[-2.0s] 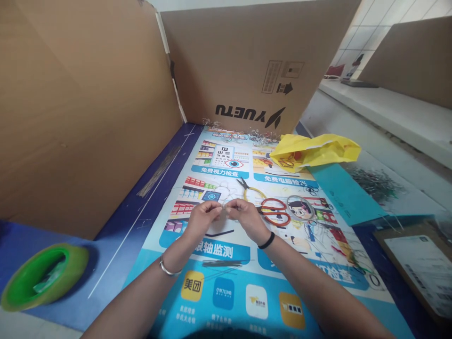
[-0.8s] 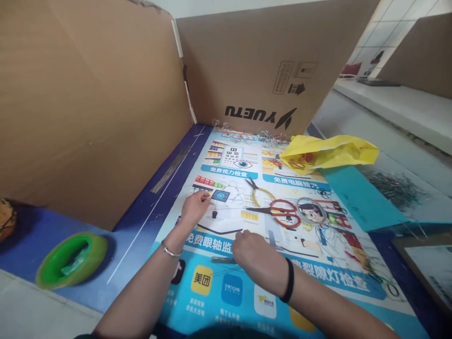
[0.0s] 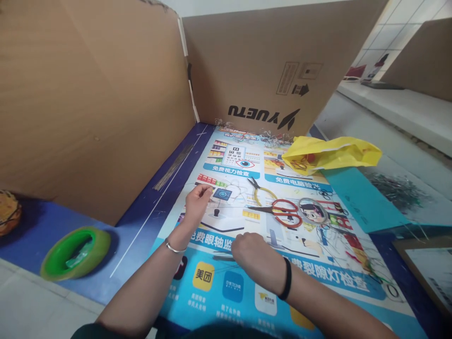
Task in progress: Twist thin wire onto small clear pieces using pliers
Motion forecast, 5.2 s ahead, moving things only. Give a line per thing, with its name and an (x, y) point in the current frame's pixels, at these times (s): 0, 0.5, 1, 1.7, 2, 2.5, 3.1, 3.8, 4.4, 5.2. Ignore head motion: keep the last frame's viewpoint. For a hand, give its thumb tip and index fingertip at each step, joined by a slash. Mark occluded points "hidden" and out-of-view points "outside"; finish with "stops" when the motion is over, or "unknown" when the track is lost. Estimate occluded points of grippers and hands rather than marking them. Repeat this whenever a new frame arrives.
small clear piece with wire: (213, 191) (235, 216) (241, 223) (237, 215) (237, 215) (234, 215) (232, 213) (233, 215) (232, 211) (209, 198)
left hand: (211, 189)/(213, 190) (232, 214)/(235, 217) (238, 225)/(243, 229) (231, 216)/(232, 218) (233, 219)/(231, 221) (225, 216)/(228, 219) (229, 210)/(231, 209) (233, 208)/(232, 209) (228, 204)/(228, 204) (206, 195)/(206, 196)
right hand: (244, 249)/(240, 256) (253, 234)/(253, 237) (250, 220)/(244, 224) (247, 216)/(245, 220) (244, 218)/(243, 222) (240, 216)/(240, 221) (238, 215)/(237, 215) (237, 211)/(241, 212) (238, 211)/(239, 213) (252, 225)/(248, 227)

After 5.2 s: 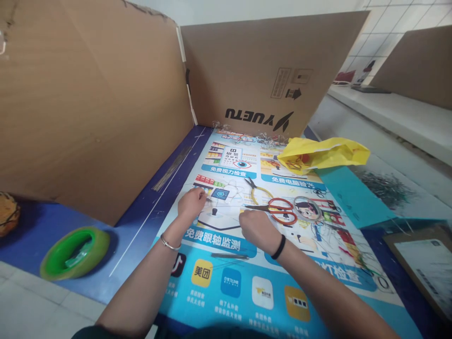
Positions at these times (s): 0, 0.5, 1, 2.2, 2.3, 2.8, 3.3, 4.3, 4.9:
small clear piece with wire: hidden (239, 214) (240, 216) (236, 216) (236, 215) (232, 212) (231, 211) (211, 197) hidden
left hand: (204, 195)/(204, 196) (233, 217)/(234, 218) (230, 218)/(234, 218) (231, 220)/(231, 221) (230, 219)/(231, 220) (229, 210)/(231, 212) (231, 208)/(231, 210) (207, 197)/(208, 200) (205, 195)/(204, 196)
right hand: (249, 223)/(246, 225) (254, 217)/(253, 220) (252, 221)/(252, 222) (243, 218)/(242, 221) (243, 216)/(241, 221) (234, 211)/(235, 212) (234, 207)/(235, 208) (241, 247)/(237, 251) (246, 237)/(244, 239)

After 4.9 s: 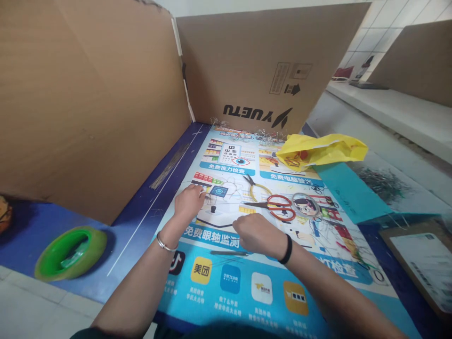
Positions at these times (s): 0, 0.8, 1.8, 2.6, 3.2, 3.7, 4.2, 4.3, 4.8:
small clear piece with wire: hidden (236, 219) (236, 213) (232, 211) (228, 213) (228, 211) (228, 211) (224, 213) (202, 193)
left hand: (204, 193)/(203, 194) (233, 218)/(232, 225) (231, 218)/(231, 221) (225, 211)/(228, 213) (226, 204)/(228, 204) (227, 203)/(228, 204) (228, 204)/(229, 205) (226, 204)/(227, 203) (198, 193)/(201, 194)
right hand: (245, 234)/(243, 236) (253, 228)/(251, 231) (244, 214)/(243, 218) (240, 212)/(236, 214) (232, 209)/(232, 208) (232, 208)/(234, 207) (233, 207)/(233, 207) (231, 208)/(231, 207) (246, 230)/(243, 235)

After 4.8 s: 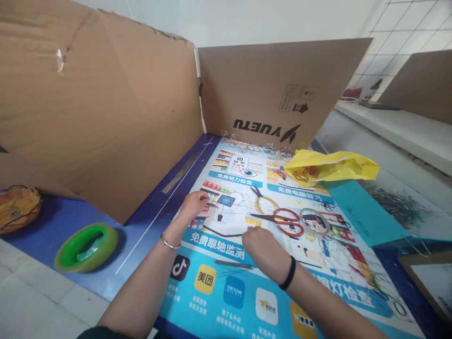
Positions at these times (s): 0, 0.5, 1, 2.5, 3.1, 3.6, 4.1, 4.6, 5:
small clear piece with wire: hidden hidden (241, 227) (236, 218) (237, 218) (214, 199) hidden hidden hidden
left hand: (207, 200)/(209, 201) (209, 199)/(210, 202) (238, 227)/(243, 234) (235, 213)/(236, 216) (236, 213)/(236, 216) (212, 198)/(214, 199) (207, 202)/(207, 205) stops
right hand: (252, 241)/(249, 247) (250, 235)/(247, 238) (253, 233)/(252, 238) (240, 216)/(242, 217) (241, 216)/(243, 217) (250, 236)/(252, 242) (250, 248)/(249, 253) unknown

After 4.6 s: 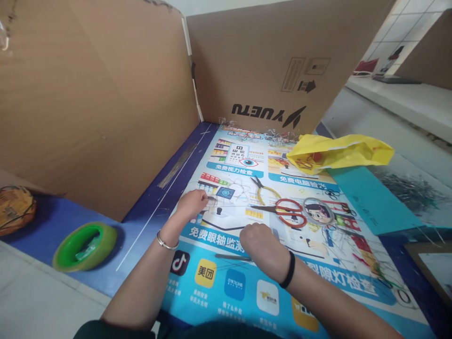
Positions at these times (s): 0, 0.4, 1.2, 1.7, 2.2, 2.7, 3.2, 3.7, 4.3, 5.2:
small clear piece with wire: hidden (210, 200) (222, 197) (241, 217) (240, 216) (236, 214) (236, 214) (237, 213) (236, 213) (204, 190)
left hand: (205, 201)/(205, 204) (204, 198)/(204, 201) (218, 197)/(221, 198) (236, 220)/(236, 224) (233, 220)/(234, 224) (234, 209)/(235, 210) (235, 209)/(234, 211) (235, 209)/(235, 210) (235, 210)/(235, 211) (202, 191)/(203, 188)

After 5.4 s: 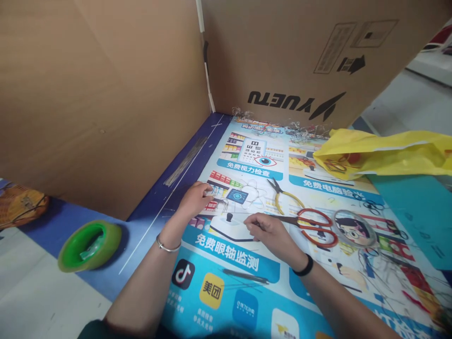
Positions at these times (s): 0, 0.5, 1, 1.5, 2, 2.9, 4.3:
left hand: (211, 197)/(213, 191) (209, 188)/(210, 191) (217, 199)/(216, 200) (222, 199)/(219, 201) (217, 196)/(216, 199) (210, 189)/(210, 192) (208, 182)/(207, 184)
right hand: (249, 226)/(246, 228) (248, 226)/(245, 228) (249, 226)/(246, 228) (249, 225)/(246, 228) (249, 226)/(246, 228) (248, 276)/(250, 265) (288, 205)/(287, 196)

